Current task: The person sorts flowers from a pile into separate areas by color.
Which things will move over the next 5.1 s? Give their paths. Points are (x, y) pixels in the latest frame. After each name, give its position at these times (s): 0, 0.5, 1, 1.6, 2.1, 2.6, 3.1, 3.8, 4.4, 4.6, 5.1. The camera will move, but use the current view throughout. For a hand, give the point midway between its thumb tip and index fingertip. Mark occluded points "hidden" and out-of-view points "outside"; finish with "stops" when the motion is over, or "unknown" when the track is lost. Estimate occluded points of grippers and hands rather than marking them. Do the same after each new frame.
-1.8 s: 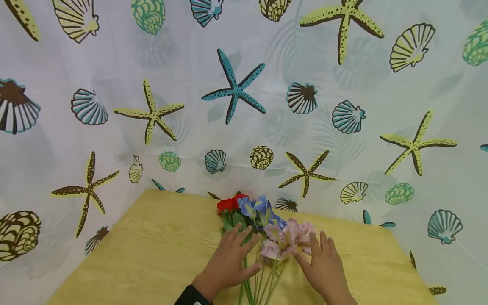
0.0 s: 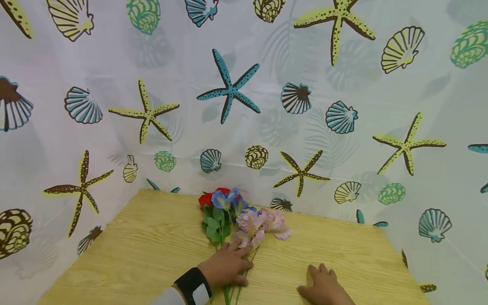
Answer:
bunch of artificial flowers: (235, 224) (213, 220) (191, 216) (172, 213) stops
pink flower: (252, 223) (228, 218) (206, 213) (188, 210) (190, 210) (190, 210) (191, 209) (191, 203) (212, 201) (219, 199) (249, 200)
blue flower: (226, 200) (202, 196) (179, 194) (160, 190) stops
pink flower: (276, 224) (253, 219) (231, 213) (213, 208) stops
left hand: (253, 269) (229, 263) (210, 258) (193, 253) (198, 247) (188, 249) (178, 244) (181, 239) (201, 239) (209, 239) (236, 249)
right hand: (301, 272) (300, 272) (300, 272) (301, 271) (301, 272) (300, 271) (300, 271) (301, 271) (295, 258) (284, 244) (261, 233)

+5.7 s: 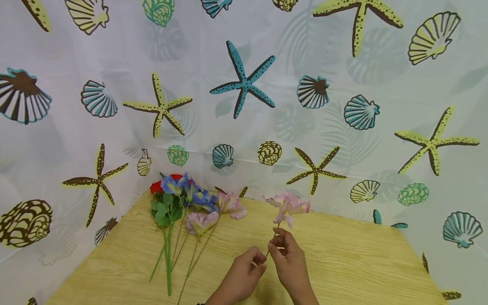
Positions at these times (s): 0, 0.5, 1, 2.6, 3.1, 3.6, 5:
pink flower: (286, 208) (288, 208) (294, 210) hidden hidden (386, 244) (386, 245)
left hand: (266, 258) (270, 263) (270, 262) (199, 240) (189, 230) (190, 208) (180, 215)
right hand: (271, 232) (275, 233) (284, 232) unknown

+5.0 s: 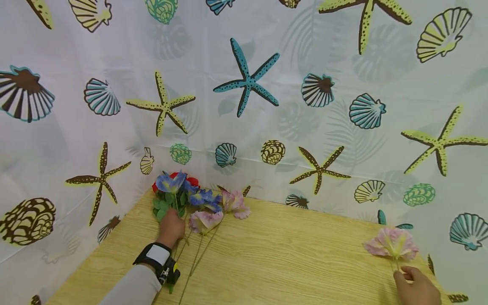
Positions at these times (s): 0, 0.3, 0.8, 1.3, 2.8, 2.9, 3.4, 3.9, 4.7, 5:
blue flower: (172, 184) (172, 179) (184, 177) (212, 177) (278, 197) (279, 197) (283, 201) (289, 204) (306, 215) (326, 218)
left hand: (183, 214) (183, 210) (193, 209) (216, 214) (261, 240) (263, 241) (264, 245) (266, 250) (245, 243) (230, 239)
right hand: (392, 264) (389, 261) (378, 251) (352, 245) (265, 221) (265, 222) (267, 224) (274, 226) (304, 238) (323, 240)

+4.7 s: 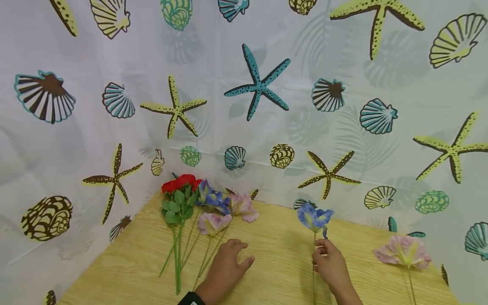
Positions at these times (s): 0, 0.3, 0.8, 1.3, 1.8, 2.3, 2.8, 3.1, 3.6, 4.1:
blue flower: (315, 219) (336, 223) (353, 238) (356, 243) stops
red rose with leafy stem: hidden hidden hidden hidden hidden (179, 205) (180, 204) (181, 203) (178, 195) (183, 188)
left hand: (253, 246) (239, 242) (211, 234) (183, 231) (181, 236) (181, 243) (176, 241) (174, 242) (173, 235) (179, 228)
right hand: (312, 242) (332, 246) (351, 258) (356, 264) (353, 260) (362, 251) (358, 253) (355, 251) (355, 251) (349, 250)

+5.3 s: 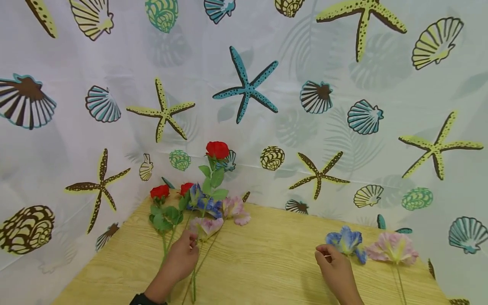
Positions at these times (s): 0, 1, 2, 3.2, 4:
red rose with leafy stem: (210, 186) (245, 196) (269, 210) (285, 215) (307, 232)
left hand: (202, 237) (238, 251) (259, 269) (261, 262) (224, 254)
right hand: (312, 243) (268, 233) (264, 234) (282, 241) (308, 257)

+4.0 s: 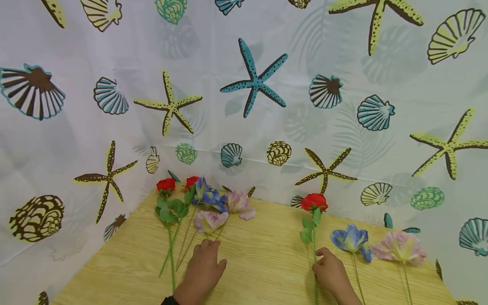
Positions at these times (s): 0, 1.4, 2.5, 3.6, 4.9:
pink flower: (239, 204) (239, 204) (254, 185) (290, 185) (311, 195)
left hand: (228, 249) (206, 254) (227, 254) (256, 270) (256, 266)
right hand: (313, 255) (312, 260) (293, 235) (268, 228) (299, 230)

